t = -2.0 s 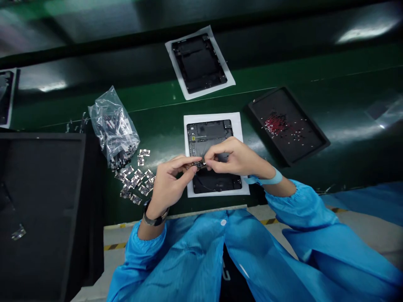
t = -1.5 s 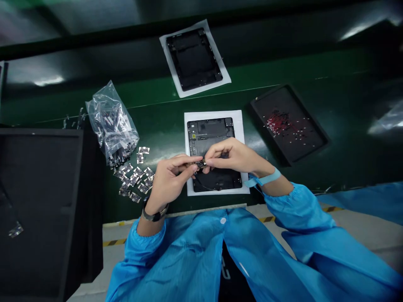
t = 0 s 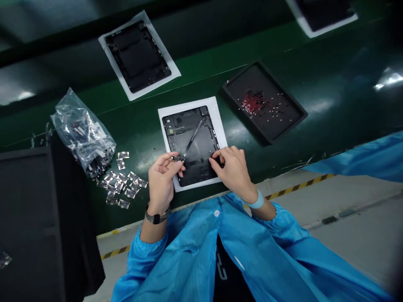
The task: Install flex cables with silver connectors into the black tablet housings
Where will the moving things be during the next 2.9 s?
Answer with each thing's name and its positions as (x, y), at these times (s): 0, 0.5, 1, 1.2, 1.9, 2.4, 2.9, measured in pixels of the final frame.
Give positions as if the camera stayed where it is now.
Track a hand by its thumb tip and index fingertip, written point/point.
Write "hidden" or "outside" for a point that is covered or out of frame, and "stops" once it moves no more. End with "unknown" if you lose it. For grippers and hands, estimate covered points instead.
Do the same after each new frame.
flex cable with silver connector: (179, 157) (200, 160) (202, 163) (204, 164) (207, 166) stops
left hand: (183, 161)/(177, 154) (203, 162)/(200, 155) (207, 165)/(201, 160) (209, 166)/(203, 162) (212, 166)/(206, 163) (215, 168)/(210, 165) (217, 169)/(210, 167)
right hand: (210, 158)/(213, 159) (209, 164)/(208, 166) (213, 167)/(212, 170) (213, 167)/(213, 170) (215, 165)/(215, 169) stops

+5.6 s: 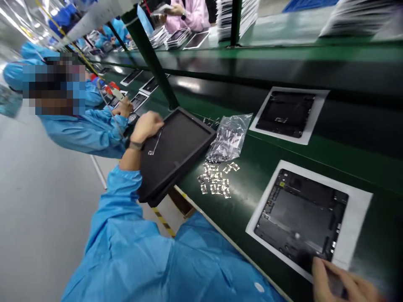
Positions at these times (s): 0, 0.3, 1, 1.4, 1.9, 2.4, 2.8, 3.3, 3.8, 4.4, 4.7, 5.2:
flex cable with silver connector: (152, 152) (153, 151) (226, 190) (304, 231) (315, 238) (311, 245) (311, 251) stops
left hand: (173, 125)/(171, 125) (159, 155)/(156, 154) unknown

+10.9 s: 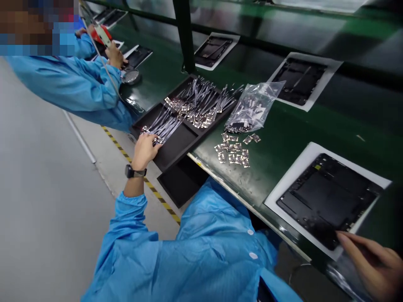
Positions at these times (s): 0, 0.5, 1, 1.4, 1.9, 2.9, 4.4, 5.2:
flex cable with silver connector: hidden hidden hidden (299, 178) (294, 177) (328, 210) (331, 225) (332, 230)

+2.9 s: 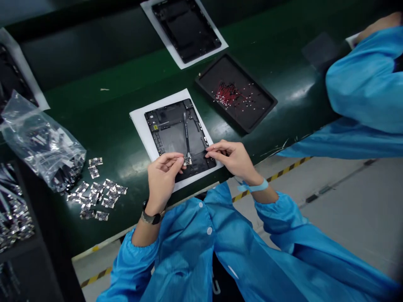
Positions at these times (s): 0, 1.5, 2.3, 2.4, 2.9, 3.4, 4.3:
flex cable with silver connector: (188, 159) (201, 160) (204, 163) (204, 162) (205, 159) (205, 161) (58, 85)
left hand: (184, 158)/(183, 156) (203, 161)/(200, 159) (206, 161)/(203, 160) (207, 161)/(204, 160) (208, 158)/(204, 157) (207, 159)/(204, 158) (158, 129)/(156, 122)
right hand: (208, 153)/(206, 151) (206, 159)/(208, 165) (206, 163)/(206, 166) (207, 163)/(208, 166) (211, 156)/(207, 158) (209, 161)/(208, 164) (180, 50)/(186, 65)

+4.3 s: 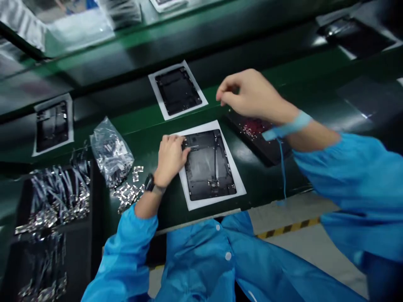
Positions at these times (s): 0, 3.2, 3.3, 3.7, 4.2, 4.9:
black tablet housing on white sheet: (209, 164) (134, 114) stops
right hand: (220, 99)/(223, 108) (252, 177)/(247, 179) (249, 179)/(241, 173) (215, 177)/(212, 176) (219, 179)/(216, 181) (221, 180)/(219, 170)

